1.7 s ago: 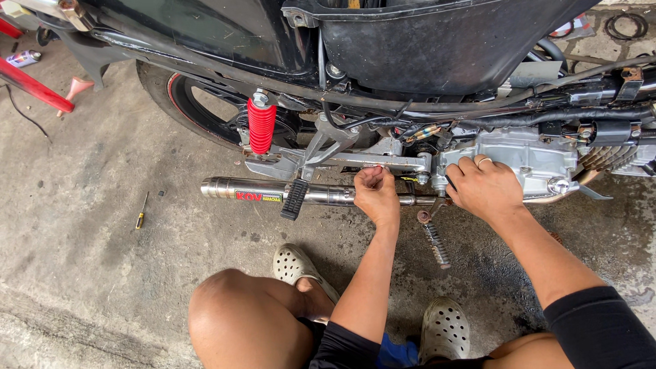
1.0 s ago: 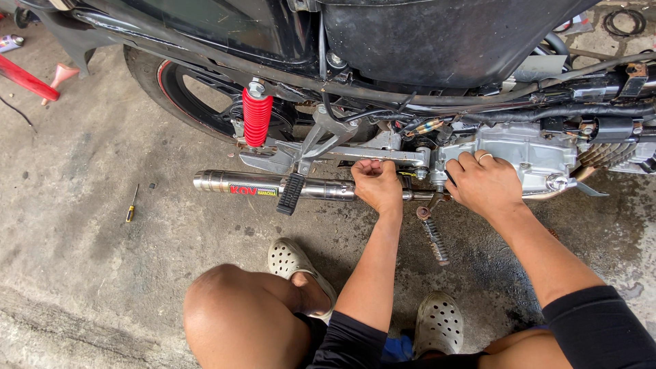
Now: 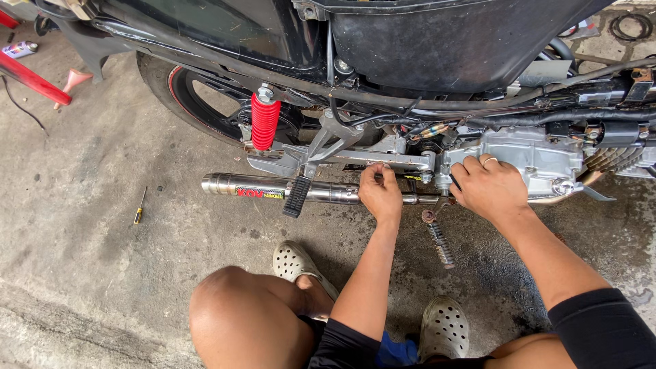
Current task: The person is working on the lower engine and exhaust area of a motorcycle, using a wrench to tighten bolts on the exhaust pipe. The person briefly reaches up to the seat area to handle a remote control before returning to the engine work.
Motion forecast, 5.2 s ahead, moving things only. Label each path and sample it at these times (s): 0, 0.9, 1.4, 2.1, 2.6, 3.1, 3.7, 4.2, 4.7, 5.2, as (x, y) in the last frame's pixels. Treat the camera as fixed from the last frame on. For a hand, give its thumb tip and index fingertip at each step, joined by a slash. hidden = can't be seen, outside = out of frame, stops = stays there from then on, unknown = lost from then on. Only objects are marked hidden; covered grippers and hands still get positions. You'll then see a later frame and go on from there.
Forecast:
small black hand tool: (455, 182) (454, 183) (454, 183) (390, 185) hidden hidden hidden hidden hidden hidden
left hand: (385, 167)/(385, 170) (385, 168)/(379, 171) (383, 168)/(376, 174) (373, 170)/(386, 167) (329, 184)/(328, 180) (334, 173)/(328, 177) stops
right hand: (454, 177)/(467, 179) (453, 176)/(466, 181) (452, 177)/(466, 179) (379, 193)/(387, 168) (384, 177)/(381, 174) (385, 167)/(383, 168) (384, 168)/(382, 168) (382, 169)/(377, 170) (379, 174)/(387, 169) (385, 170)/(387, 169)

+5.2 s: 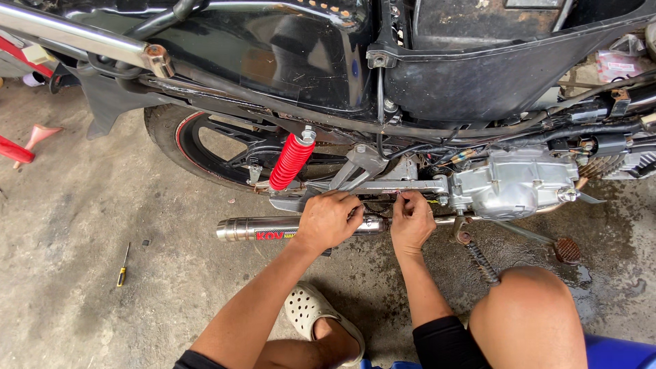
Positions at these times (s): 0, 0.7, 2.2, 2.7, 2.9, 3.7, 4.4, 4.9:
small black hand tool: hidden hidden (406, 231) (494, 205) (485, 207) (447, 204) (436, 216) (475, 181)
left hand: (359, 205)/(354, 212) (359, 205)/(355, 210) (418, 235)/(419, 227) outside outside outside outside outside
right hand: (401, 197)/(405, 196) (392, 202)/(398, 203) (395, 245)/(409, 202) (473, 208)/(470, 194) (462, 213)/(457, 199) (433, 208)/(425, 199) (423, 221)/(413, 211) (449, 181)/(444, 169)

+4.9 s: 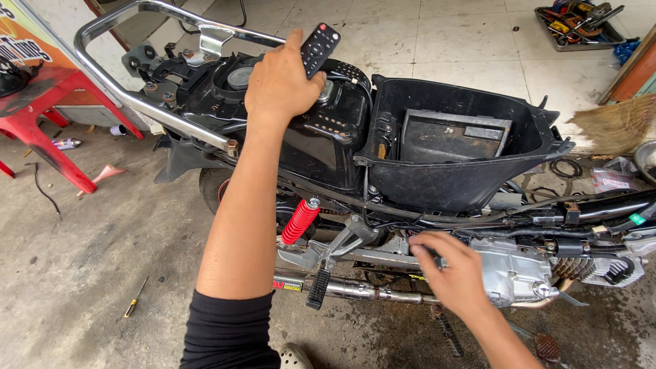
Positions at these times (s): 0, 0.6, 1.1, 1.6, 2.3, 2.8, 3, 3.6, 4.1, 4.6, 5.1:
black remote control: (316, 51) (276, 55) (280, 62) (283, 64) (284, 65) (283, 65) (285, 66) (292, 69) stops
small black hand tool: (433, 253) (431, 124) stops
left hand: (321, 75)/(300, 35) (269, 38)/(287, 49) (272, 33)/(296, 60) (276, 47)/(300, 61) (288, 55)/(295, 59) (296, 44)/(295, 54) (296, 44)/(293, 56) (299, 49)/(298, 62) stops
right hand: (413, 250)/(410, 240) (439, 128)/(420, 133) (438, 132)/(420, 135) (438, 131)/(422, 134) (436, 131)/(421, 133) (428, 133)/(421, 136) (426, 134)/(421, 136) stops

